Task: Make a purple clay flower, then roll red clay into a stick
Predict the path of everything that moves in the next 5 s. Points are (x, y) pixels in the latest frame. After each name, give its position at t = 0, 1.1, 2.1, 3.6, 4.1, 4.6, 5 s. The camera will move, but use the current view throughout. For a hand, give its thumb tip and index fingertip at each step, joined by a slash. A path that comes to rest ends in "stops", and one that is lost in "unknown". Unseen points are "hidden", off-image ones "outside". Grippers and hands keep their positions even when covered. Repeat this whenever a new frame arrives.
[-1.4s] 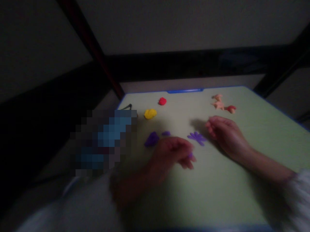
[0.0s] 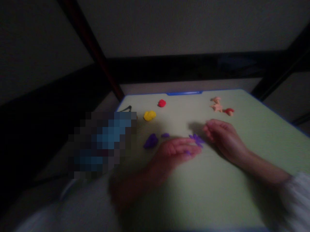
small purple clay piece: (187, 153) hidden (191, 158) (196, 156) (195, 156) (196, 158) (194, 154)
left hand: (196, 156)/(196, 142) (204, 164)/(191, 159) (202, 168)/(194, 162) (202, 161)/(194, 144) (199, 156)/(191, 142) (199, 158)/(192, 141) (196, 158)/(188, 132)
right hand: (205, 124)/(207, 131) (203, 126)/(205, 134) (201, 128)/(202, 137) (195, 162)/(189, 155) (197, 159)/(191, 155) (199, 160)/(194, 164) (198, 154)/(192, 147)

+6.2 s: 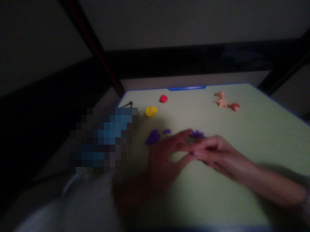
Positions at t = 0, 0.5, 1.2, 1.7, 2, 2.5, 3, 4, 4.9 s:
small purple clay piece: (192, 153) (193, 153) (192, 148) (191, 149) (190, 148) (194, 144) (196, 145) (195, 146) (198, 147)
left hand: (196, 154)/(193, 131) (196, 157)/(191, 127) (195, 153)/(185, 123) (192, 151)/(189, 124) (193, 150)/(188, 124) (202, 158)/(190, 130) (193, 145)/(191, 158) (191, 137)/(192, 154) (197, 147)/(194, 156)
right hand: (193, 155)/(196, 160) (195, 154)/(198, 159) (198, 149)/(202, 156) (195, 150)/(203, 160) (195, 149)/(204, 160) (196, 144)/(196, 149) (196, 148)/(194, 146) (202, 146)/(203, 155) (202, 150)/(196, 148)

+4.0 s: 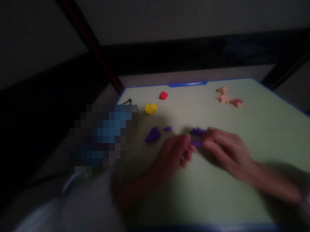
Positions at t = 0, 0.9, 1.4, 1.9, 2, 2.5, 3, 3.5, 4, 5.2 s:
left hand: (192, 134)/(193, 152) (198, 144)/(195, 153) (200, 145)/(193, 157) (198, 145)/(195, 151) (198, 144)/(194, 151) (200, 145)/(197, 153) (198, 143)/(197, 147) (191, 134)/(193, 149) (197, 142)/(195, 147) (193, 140)/(194, 146)
right hand: (204, 143)/(204, 153) (204, 148)/(198, 145) (200, 148)/(193, 145) (201, 147)/(196, 144) (201, 148)/(195, 145) (199, 148)/(193, 147) (199, 143)/(193, 141) (200, 139)/(203, 150) (199, 144)/(195, 143) (198, 144)/(192, 142)

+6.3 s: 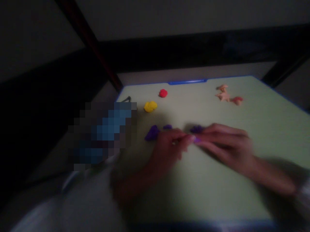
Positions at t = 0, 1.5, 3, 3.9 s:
left hand: (193, 137)/(190, 149) (194, 140)/(195, 139) (192, 135)/(190, 144) (194, 139)/(194, 147)
right hand: (199, 144)/(191, 142) (199, 141)/(195, 136) stops

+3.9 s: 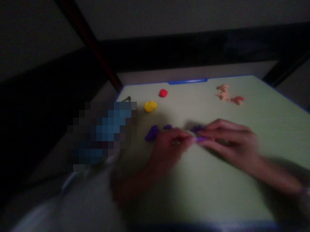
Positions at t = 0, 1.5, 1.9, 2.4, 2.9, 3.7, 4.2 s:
left hand: (195, 139)/(194, 147) (198, 142)/(196, 145) (198, 142)/(198, 147) (199, 142)/(197, 140) (196, 141)/(195, 145) stops

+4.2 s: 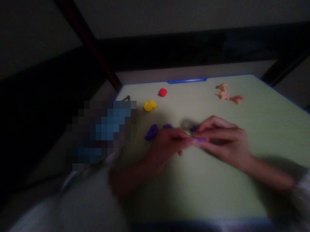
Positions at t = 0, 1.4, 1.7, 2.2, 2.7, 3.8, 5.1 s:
left hand: (197, 141)/(194, 146) (198, 137)/(195, 144) (196, 137)/(191, 146) (194, 136)/(189, 147) (191, 133)/(188, 145) (196, 139)/(194, 143) (195, 139)/(192, 144)

